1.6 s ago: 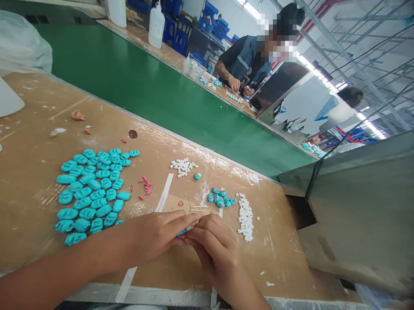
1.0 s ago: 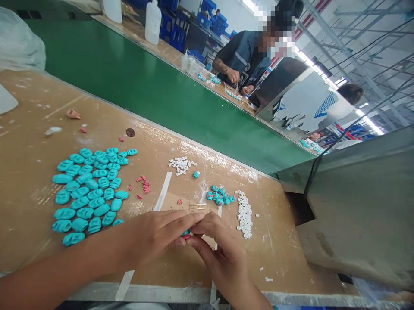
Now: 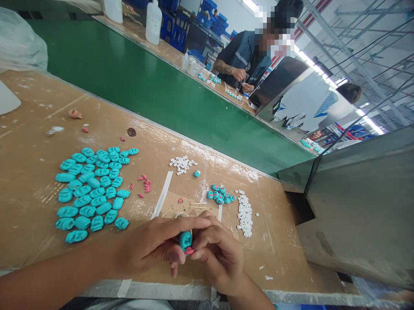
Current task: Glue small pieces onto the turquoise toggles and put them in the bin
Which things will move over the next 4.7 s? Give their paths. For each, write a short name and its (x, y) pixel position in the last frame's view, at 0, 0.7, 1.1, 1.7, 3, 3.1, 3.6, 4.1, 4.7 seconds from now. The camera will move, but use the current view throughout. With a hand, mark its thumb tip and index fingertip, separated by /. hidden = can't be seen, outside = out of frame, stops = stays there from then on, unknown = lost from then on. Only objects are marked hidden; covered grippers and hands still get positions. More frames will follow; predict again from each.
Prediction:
turquoise toggle: (186, 240) (186, 236) (189, 231) (187, 237) (188, 246) (189, 246) (187, 242) (193, 245) (229, 211)
left hand: (181, 251)/(208, 223) (181, 249)/(208, 219) (182, 239)/(211, 219) (168, 231)/(190, 244) (179, 244)/(197, 216) (181, 249)/(200, 216) (179, 245)/(199, 225) (183, 244)/(201, 215) (168, 194)/(165, 216)
right hand: (196, 254)/(193, 257) (192, 245)/(191, 249) (188, 239)/(196, 229) (187, 241)/(190, 217) (176, 256)/(178, 228) (181, 253)/(178, 228) (182, 252)/(182, 228) (180, 257)/(180, 230) (226, 214)/(232, 203)

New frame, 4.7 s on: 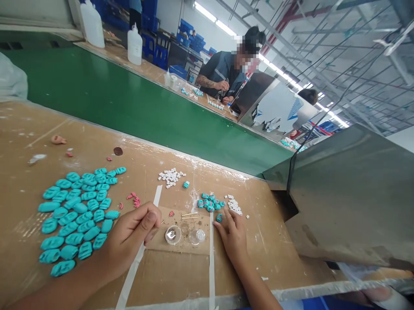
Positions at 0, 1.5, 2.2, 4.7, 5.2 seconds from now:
turquoise toggle with white eyes: (186, 185) (173, 221) (179, 234) (184, 243) (183, 242)
wooden toothpick: hidden (184, 219) (194, 231) (189, 252) (191, 254)
left hand: (156, 211)/(155, 233) (176, 218)/(180, 215) (182, 229)/(187, 226) (185, 251)/(181, 240) (185, 251)/(181, 238)
right hand: (218, 221)/(222, 209) (179, 229)/(177, 232) (210, 223)/(204, 226) (187, 277)/(191, 281) (188, 277)/(195, 280)

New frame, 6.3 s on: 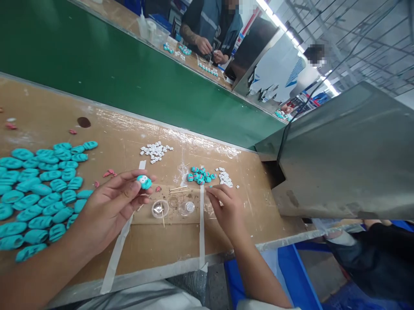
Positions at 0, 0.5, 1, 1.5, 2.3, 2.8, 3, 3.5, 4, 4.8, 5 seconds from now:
turquoise toggle with white eyes: (144, 182) (65, 137) (63, 138) (68, 139) (71, 139) (122, 172) (123, 174) (123, 176) (122, 179) (115, 182) (115, 187)
small pink piece: hidden hidden hidden hidden hidden (129, 168) (129, 172) (128, 174) (127, 177) (119, 189) (119, 192)
left hand: (143, 182)/(144, 174) (65, 136)/(63, 132) (61, 131)/(58, 130) (68, 133)/(66, 133) (78, 138)/(71, 137) (127, 179)/(121, 172) (129, 180)/(125, 175) (123, 181)/(126, 181) (122, 183)/(125, 183) (122, 188)/(127, 168) (121, 195)/(130, 178)
right hand: (206, 193)/(197, 192) (144, 178)/(145, 180) (122, 181)/(127, 184) (119, 181)/(118, 183) (120, 158)/(126, 166) (128, 170)/(138, 176) (129, 173)/(137, 177) (125, 177)/(137, 180) (125, 179)/(139, 184) (115, 196)/(117, 176) (113, 200)/(114, 179)

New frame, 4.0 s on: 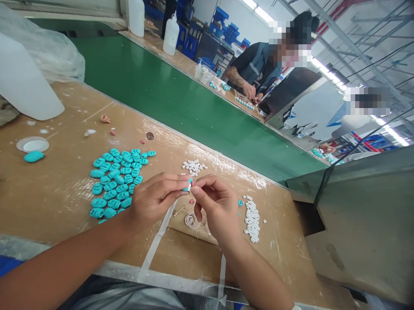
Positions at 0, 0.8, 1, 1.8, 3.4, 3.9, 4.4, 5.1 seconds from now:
turquoise toggle: (237, 214) (237, 214) (237, 214) (237, 214) (237, 214) (237, 214) (237, 214) (235, 224)
turquoise toggle with white eyes: (188, 185) (187, 187) (187, 191) (191, 202) (216, 228) hidden hidden hidden
small pink piece: (191, 185) (189, 193) (189, 195) (190, 207) (215, 230) hidden hidden hidden
left hand: (186, 188)/(192, 189) (191, 193)/(196, 178) (193, 198)/(198, 187) (193, 210)/(201, 194) (210, 217)/(208, 193) unknown
right hand: (192, 187)/(196, 192) (188, 198)/(186, 183) (187, 200)/(183, 184) (186, 219)/(193, 190) (229, 239)/(234, 227) unknown

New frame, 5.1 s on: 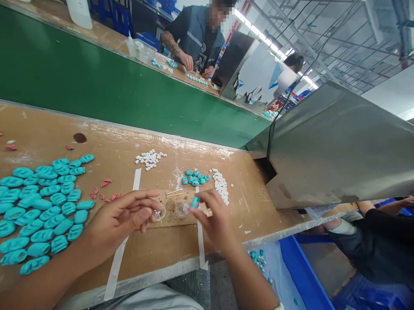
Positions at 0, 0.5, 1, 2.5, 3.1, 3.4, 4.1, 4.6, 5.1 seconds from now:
turquoise toggle: (195, 202) (137, 188) (147, 195) (140, 189) (145, 192) (146, 193) (161, 216) (156, 212) (160, 213)
small pink piece: hidden (138, 191) (148, 197) (141, 192) (147, 196) (147, 196) (162, 219) (158, 213) (161, 218)
small white eye piece: hidden hidden hidden hidden hidden hidden (179, 219) (169, 214) (168, 220)
left hand: (154, 210)/(160, 198) (141, 191)/(143, 180) (154, 198)/(152, 189) (153, 189)/(146, 184) (156, 196)/(151, 188) (156, 195)/(151, 188) (165, 218)/(167, 207) (160, 215)/(163, 204) (165, 221)/(169, 203)
right hand: (190, 207)/(189, 200) (176, 220)/(165, 213) (175, 213)/(168, 216) (166, 216)/(166, 212) (220, 203)/(214, 205) (221, 205)/(216, 205) (184, 219)/(174, 221) (175, 219)/(169, 210) (171, 224)/(166, 221)

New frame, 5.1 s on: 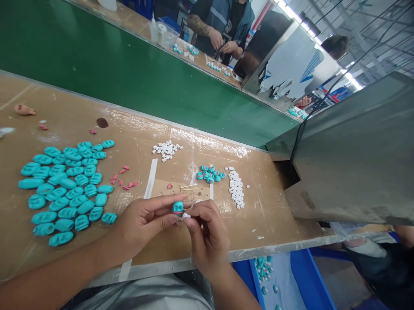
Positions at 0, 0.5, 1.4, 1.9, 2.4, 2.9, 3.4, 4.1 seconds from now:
turquoise toggle: (178, 208) (179, 211) (175, 226) (179, 224) (219, 202) (220, 202) (220, 203) hidden
turquoise toggle: hidden hidden hidden hidden hidden (211, 180) (167, 195) (166, 189)
small white eye piece: (186, 215) (178, 216) (173, 231) (179, 229) hidden hidden hidden hidden
left hand: (182, 216)/(187, 198) (177, 218)/(192, 203) (177, 230)/(187, 227) (183, 224)/(186, 201) (177, 220)/(183, 218) (176, 210)/(181, 212) (173, 196)/(177, 187) (174, 191)/(173, 182)
right hand: (188, 220)/(184, 217) (181, 219)/(181, 221) (173, 237)/(177, 210) (176, 234)/(176, 215) (218, 200)/(222, 201) (213, 184)/(212, 185) (182, 213)/(179, 195) (202, 206)/(193, 207)

